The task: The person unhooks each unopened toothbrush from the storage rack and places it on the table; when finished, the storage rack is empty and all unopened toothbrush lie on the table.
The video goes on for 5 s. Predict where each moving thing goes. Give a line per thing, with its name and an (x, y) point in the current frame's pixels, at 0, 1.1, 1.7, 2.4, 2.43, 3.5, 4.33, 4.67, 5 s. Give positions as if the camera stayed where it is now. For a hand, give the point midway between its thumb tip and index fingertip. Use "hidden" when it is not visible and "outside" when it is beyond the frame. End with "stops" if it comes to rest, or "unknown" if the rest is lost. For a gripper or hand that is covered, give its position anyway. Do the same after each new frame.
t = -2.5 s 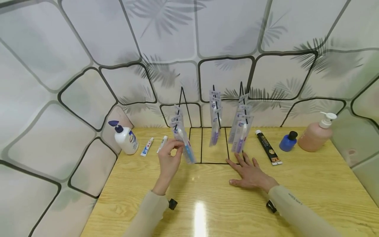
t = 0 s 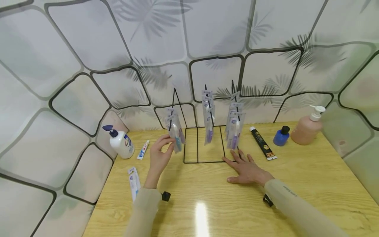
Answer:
packaged blue toothbrush: (175, 135) (154, 181) (147, 196) (145, 187) stops
packaged purple toothbrush: (179, 126) (179, 126) (179, 126) (179, 126) (179, 126) (188, 143) (160, 199) stops
left hand: (174, 142) (153, 175) (145, 188) (160, 158) (162, 155) (185, 142) (156, 188) (156, 189) (157, 186)

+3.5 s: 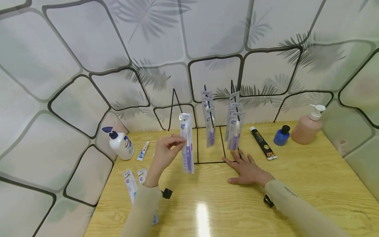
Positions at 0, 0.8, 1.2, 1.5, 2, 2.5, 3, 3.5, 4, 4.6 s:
packaged purple toothbrush: (187, 144) (160, 201) (159, 199) (159, 198) (155, 184) stops
packaged purple toothbrush: (210, 128) (210, 128) (210, 128) (210, 128) (210, 128) (210, 128) (210, 128) (211, 135) (250, 174) (264, 197)
left hand: (185, 143) (157, 189) (156, 190) (158, 187) (198, 168) (200, 171) unknown

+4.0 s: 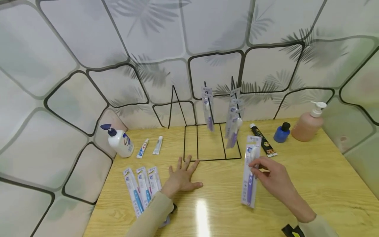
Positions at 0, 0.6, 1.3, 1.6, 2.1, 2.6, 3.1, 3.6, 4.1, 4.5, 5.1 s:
packaged purple toothbrush: (251, 172) (266, 195) (267, 186) stops
packaged purple toothbrush: (208, 114) (208, 114) (208, 114) (208, 114) (210, 117) (227, 154) (275, 188) (283, 202) (278, 189) stops
packaged blue toothbrush: (206, 93) (206, 93) (206, 93) (206, 93) (206, 93) (206, 93) (206, 93) (206, 93) (206, 93) (206, 93) (205, 107)
right hand: (250, 168) (263, 183) (218, 150) (204, 126) (207, 125) (223, 153) (266, 174) (278, 185) (273, 178) (213, 142) (204, 114)

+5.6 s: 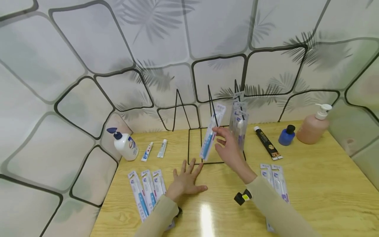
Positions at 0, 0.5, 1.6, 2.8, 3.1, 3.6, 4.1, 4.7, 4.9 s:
packaged blue toothbrush: (212, 132) (243, 184) (294, 204) stops
packaged purple toothbrush: (242, 130) (242, 130) (242, 130) (258, 136) (303, 174) (311, 203) stops
packaged blue toothbrush: (238, 111) (238, 111) (238, 111) (238, 111) (238, 111) (238, 111) (238, 111) (236, 121) (236, 125)
right hand: (214, 136) (244, 176) (295, 182) (261, 138) (302, 166) (309, 190) unknown

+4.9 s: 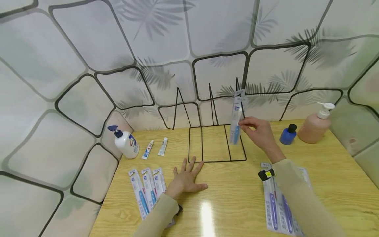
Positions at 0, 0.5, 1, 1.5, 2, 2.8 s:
packaged blue toothbrush: (237, 124) (272, 135) (324, 189) (323, 202) (319, 190) (319, 190)
right hand: (240, 125) (275, 136) (323, 178) (322, 193) (309, 171) unknown

